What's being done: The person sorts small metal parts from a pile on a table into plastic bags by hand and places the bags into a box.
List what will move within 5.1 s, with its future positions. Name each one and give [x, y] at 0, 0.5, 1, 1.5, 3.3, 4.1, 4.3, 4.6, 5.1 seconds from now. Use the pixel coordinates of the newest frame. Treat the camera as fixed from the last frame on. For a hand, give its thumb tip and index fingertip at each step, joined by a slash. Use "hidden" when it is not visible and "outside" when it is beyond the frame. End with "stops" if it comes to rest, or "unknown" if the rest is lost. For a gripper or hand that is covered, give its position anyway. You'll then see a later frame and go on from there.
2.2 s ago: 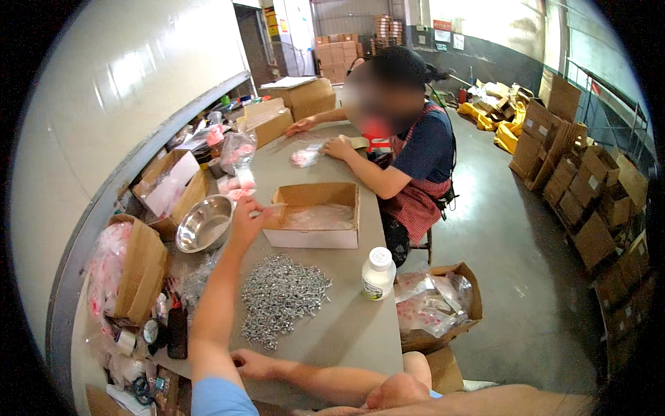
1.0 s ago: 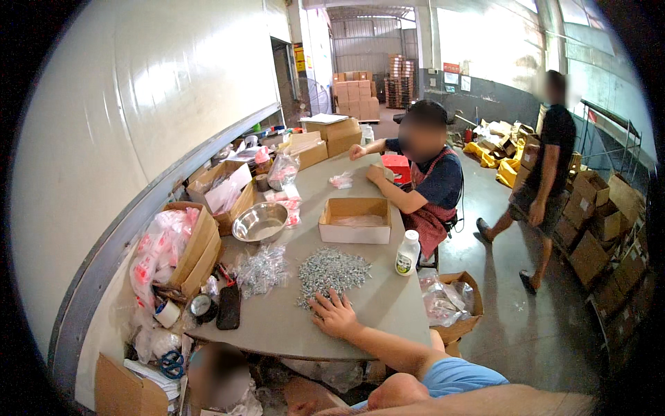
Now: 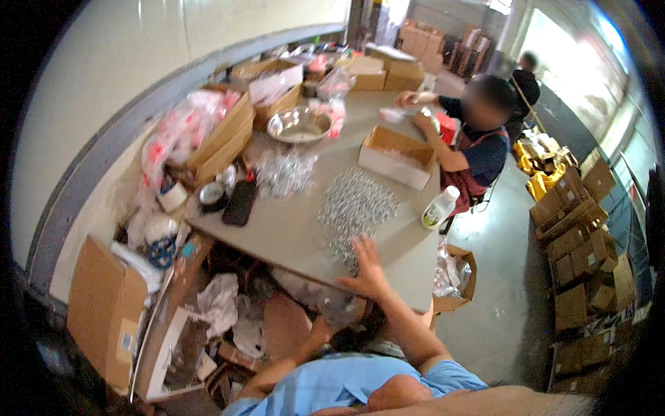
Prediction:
right hand: [341, 278]/[354, 240] [357, 279]/[361, 260] [363, 276]/[365, 262] [363, 273]/[360, 264] [358, 269]/[360, 265] [345, 273]/[352, 272] [342, 279]/[346, 275] [345, 250]/[350, 246] [348, 290]/[350, 286]

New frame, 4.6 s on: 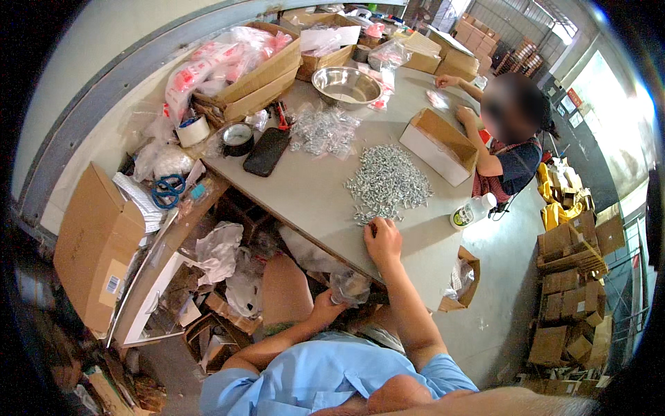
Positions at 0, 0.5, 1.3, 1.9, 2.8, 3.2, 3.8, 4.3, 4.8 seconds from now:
small clear plastic bag: [336, 300] [335, 299] [315, 299] [321, 273] [343, 223] [339, 220] hidden hidden hidden
left hand: [348, 303]/[345, 293] [349, 303]/[345, 294] [324, 308]/[320, 298] [320, 272]/[319, 266] [343, 212]/[338, 213] [336, 209]/[332, 211] [408, 115]/[403, 110] [415, 143]/[411, 141] [421, 127]/[418, 124]
right hand: [368, 227]/[373, 224] [362, 270]/[364, 266] [348, 285]/[345, 277] [329, 278]/[329, 269] [348, 222]/[351, 217] [348, 221]/[350, 216] [328, 231]/[328, 228] [316, 230]/[312, 220] [325, 230]/[319, 220]

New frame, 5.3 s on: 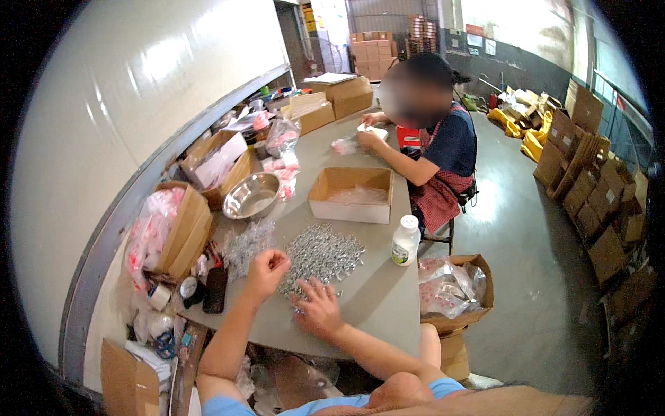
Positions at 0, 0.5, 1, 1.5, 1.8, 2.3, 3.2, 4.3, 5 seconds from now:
small clear plastic bag: [283, 266] [288, 390] [322, 400] [336, 383] stops
left hand: [286, 265]/[282, 262] [288, 382]/[285, 386] [323, 391]/[320, 390] [348, 387]/[346, 376] [349, 387]/[347, 377] [347, 384]/[345, 373] stops
right hand: [297, 316]/[293, 298] [310, 337]/[305, 310] [328, 336]/[330, 315] [337, 333]/[333, 320] [334, 332]/[332, 322] [339, 337]/[340, 331] [325, 349]/[328, 343] [322, 339]/[326, 329] [320, 335]/[324, 328]

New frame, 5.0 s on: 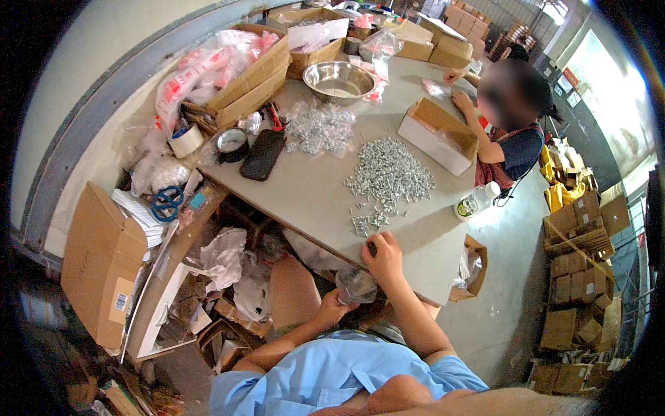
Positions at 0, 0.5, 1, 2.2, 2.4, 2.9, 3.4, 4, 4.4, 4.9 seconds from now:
small clear plastic bag: [343, 300] [343, 298] [343, 299] [341, 299] [340, 300] [326, 297] [332, 293] [345, 280] [343, 291] [327, 130]
left hand: [358, 304]/[357, 294] [359, 303]/[356, 293] [358, 302]/[357, 291] [357, 301]/[356, 292] [355, 301]/[356, 291] [334, 303]/[329, 292] [337, 313]/[344, 284] [340, 279]/[337, 275] [338, 281]/[332, 282] [337, 136]/[333, 124]
right hand: [366, 246]/[372, 240] [364, 249]/[366, 244] [363, 235]/[366, 224] [368, 272]/[367, 265] [373, 257]/[372, 249] [355, 279]/[350, 269] [337, 311]/[333, 298] [352, 283]/[354, 277] [354, 294]/[353, 285] [385, 211]/[388, 211]

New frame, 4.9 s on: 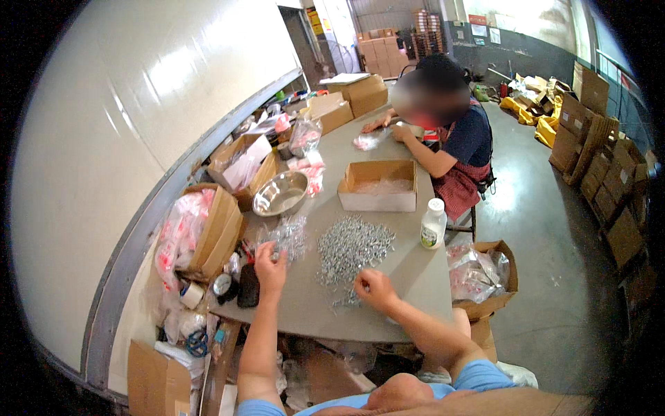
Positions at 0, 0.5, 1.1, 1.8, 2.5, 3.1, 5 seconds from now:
small clear plastic bag: hidden hidden [373, 181] [312, 375] [371, 370] stops
left hand: [284, 252]/[278, 244] [381, 196]/[381, 194] [371, 179]/[369, 179] [309, 363]/[310, 362] [382, 371]/[380, 360] stops
right hand: [357, 287]/[359, 286] [354, 297]/[357, 293] [351, 298]/[353, 293] [364, 305]/[352, 298] [378, 318]/[368, 306] [375, 320]/[373, 311] [366, 319]/[364, 312]

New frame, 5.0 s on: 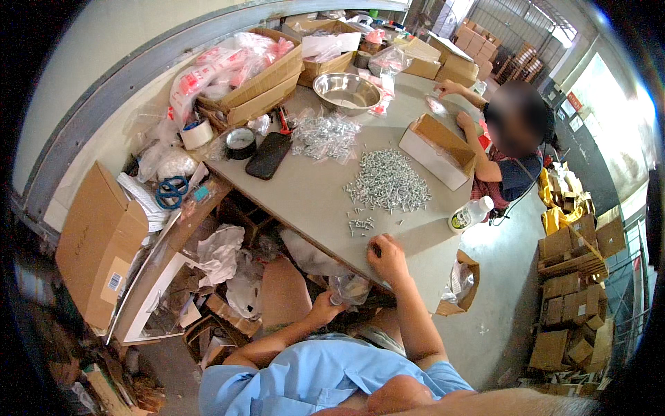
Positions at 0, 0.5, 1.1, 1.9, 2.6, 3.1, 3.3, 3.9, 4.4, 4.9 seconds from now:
small clear plastic bag: [336, 300] [336, 299] [336, 297] [335, 300] [334, 302] [329, 297] [312, 294] [325, 277] [331, 263] [366, 221]
left hand: [348, 304]/[345, 294] [349, 304]/[346, 294] [349, 302]/[346, 292] [348, 303]/[346, 293] [349, 302]/[347, 293] [343, 303]/[342, 291] [325, 305]/[324, 295] [323, 277]/[322, 266] [327, 249]/[321, 248] [403, 137]/[400, 131]
right hand: [371, 252]/[372, 244] [365, 237]/[370, 223] [365, 236]/[367, 232] [375, 227]/[372, 213] [360, 273]/[359, 268] [356, 275]/[355, 270] [348, 281]/[347, 276] [330, 287]/[328, 277] [343, 264]/[345, 259] [383, 214]/[387, 214]

